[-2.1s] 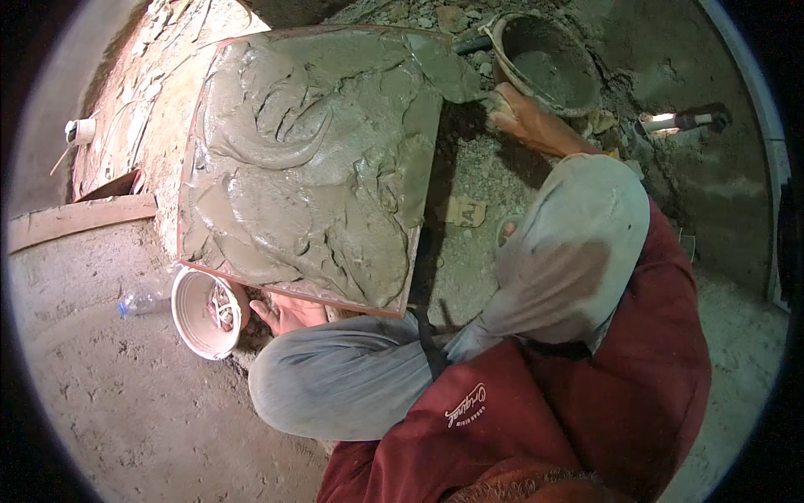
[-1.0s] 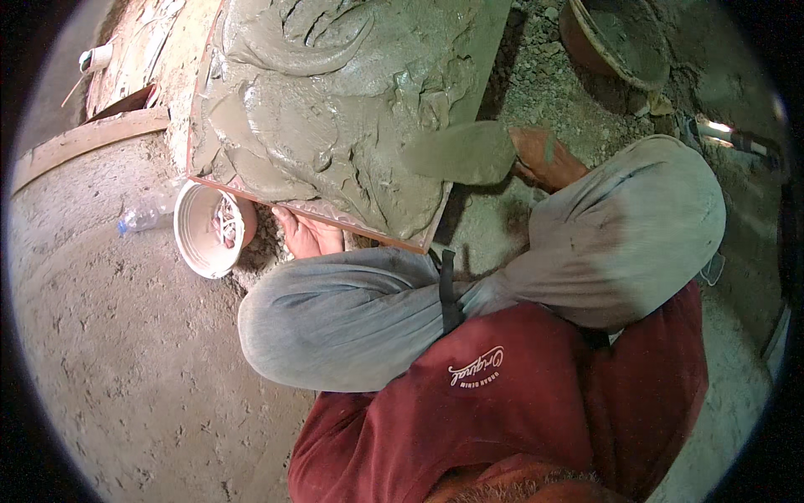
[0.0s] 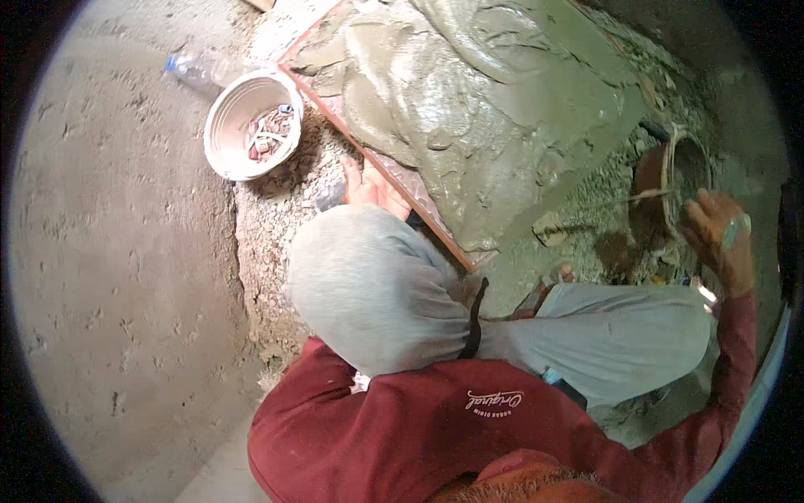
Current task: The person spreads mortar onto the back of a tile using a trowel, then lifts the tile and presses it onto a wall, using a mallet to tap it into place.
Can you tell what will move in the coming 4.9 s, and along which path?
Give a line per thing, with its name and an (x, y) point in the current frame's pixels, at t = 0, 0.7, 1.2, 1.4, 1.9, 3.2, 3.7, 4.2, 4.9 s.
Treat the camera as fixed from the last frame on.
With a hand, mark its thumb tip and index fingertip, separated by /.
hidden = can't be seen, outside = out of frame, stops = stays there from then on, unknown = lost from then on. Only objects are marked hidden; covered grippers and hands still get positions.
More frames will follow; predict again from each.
large white ceramic tile with mortared back: (467, 107) (460, 97) (447, 114) (464, 114) (456, 105) (471, 70) (490, 65) (486, 84) hidden
trowel with wooden handle: (688, 195) (420, 48) (355, 37) (377, 68) (531, 166) (694, 196) stops
left hand: (341, 157)/(384, 139) (346, 148)/(398, 124) (354, 147)/(407, 125) (347, 151)/(399, 129) (349, 150)/(396, 128) (356, 127)/(393, 112) (341, 105)/(374, 96) (263, 82)/(298, 78) unknown
right hand: (691, 225)/(694, 206) (490, 53)/(493, 35) (409, 11)/(418, 4) (421, 37)/(454, 50) (592, 167)/(600, 149) (606, 147)/(585, 135) (619, 134)/(584, 122) (661, 146)/(617, 159) unknown

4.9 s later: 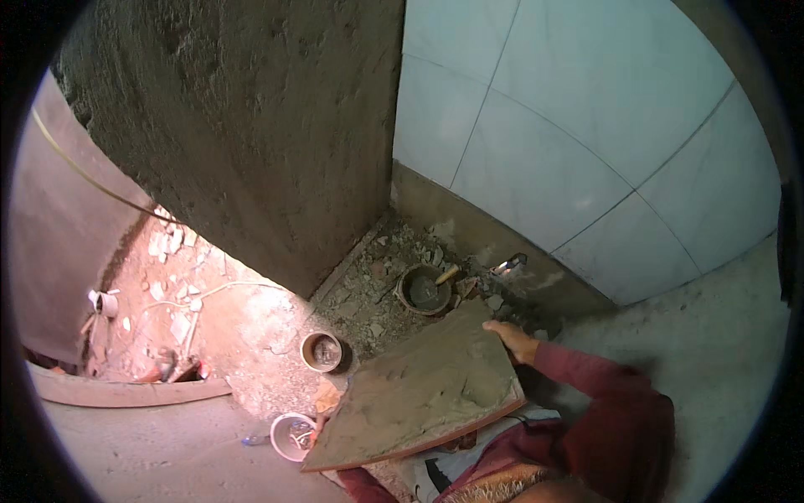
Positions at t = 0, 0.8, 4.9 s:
large white ceramic tile with mortared back: (421, 390) (97, 351) hidden
left hand: (321, 387)/(323, 379) (249, 355)/(230, 317) unknown

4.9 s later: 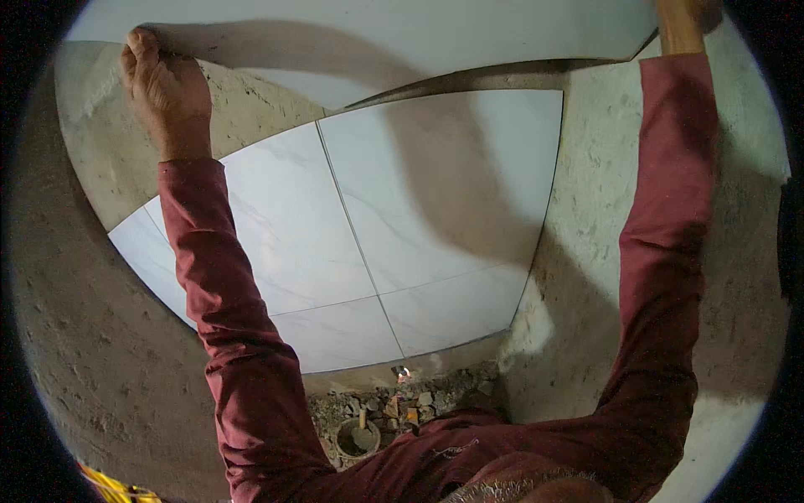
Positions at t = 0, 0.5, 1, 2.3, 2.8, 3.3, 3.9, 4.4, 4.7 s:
large white ceramic tile with mortared back: (389, 25) (392, 30) outside (391, 32) (420, 33) (427, 38) (416, 22) outside outside
left hand: (132, 36)/(144, 30) (147, 7)/(165, 5) (147, 7)/(160, 1) outside outside outside outside outside outside

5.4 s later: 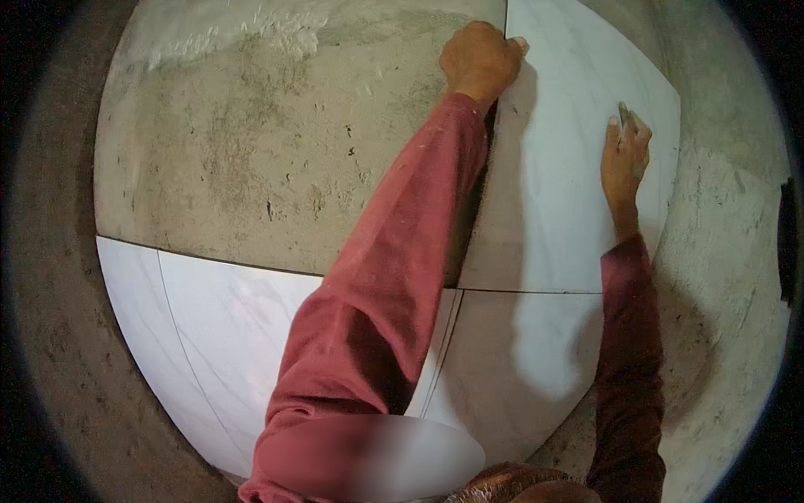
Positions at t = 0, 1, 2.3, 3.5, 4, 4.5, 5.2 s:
large white ceramic tile with mortared back: (572, 157) (592, 159) (571, 153) hidden hidden (555, 228) (530, 222)
left hand: (522, 52)/(496, 55) (530, 48)/(517, 49) (515, 44)/(504, 45) unknown
right hand: (610, 120)/(622, 104) outside outside unknown

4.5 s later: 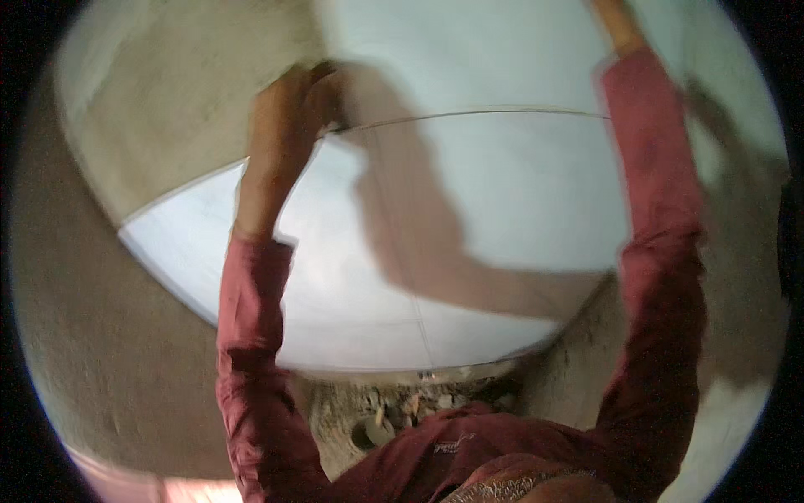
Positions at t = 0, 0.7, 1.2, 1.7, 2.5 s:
large white ceramic tile with mortared back: (484, 38) (434, 42) (444, 71) (463, 26) (476, 33)
left hand: (323, 96)/(320, 89) (290, 121)/(290, 130) (331, 73)/(327, 91) (323, 134)/(316, 134) (457, 142)/(417, 87)

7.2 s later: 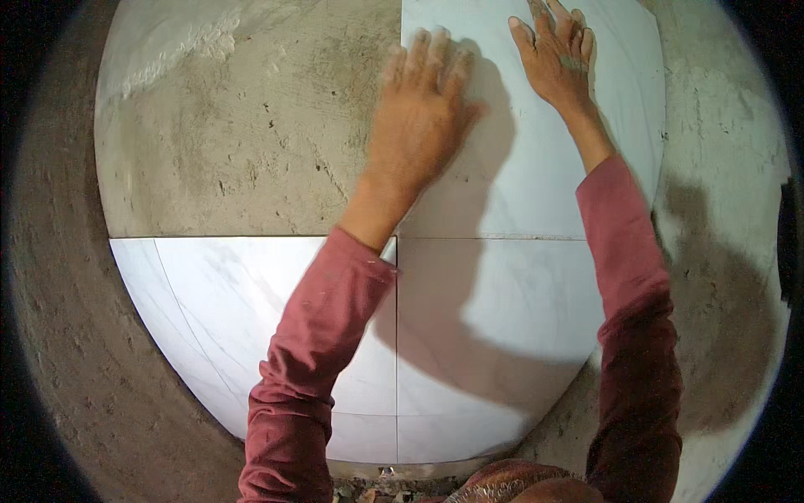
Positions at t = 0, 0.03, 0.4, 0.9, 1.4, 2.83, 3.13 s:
large white ceramic tile with mortared back: (534, 113) (533, 112) (526, 109) (535, 111) (553, 157) (544, 174) (522, 142)
left hand: (467, 96)/(444, 51) (493, 119)/(468, 57) (501, 115)/(471, 54) (489, 118)/(472, 56) (532, 197)/(514, 148) (507, 274)/(481, 234) (502, 273)/(480, 233)
right hand: (517, 24)/outside (518, 23)/outside outside (594, 30)/(618, 18) (593, 183)/(617, 154) (456, 72)/(472, 30) (510, 7)/outside

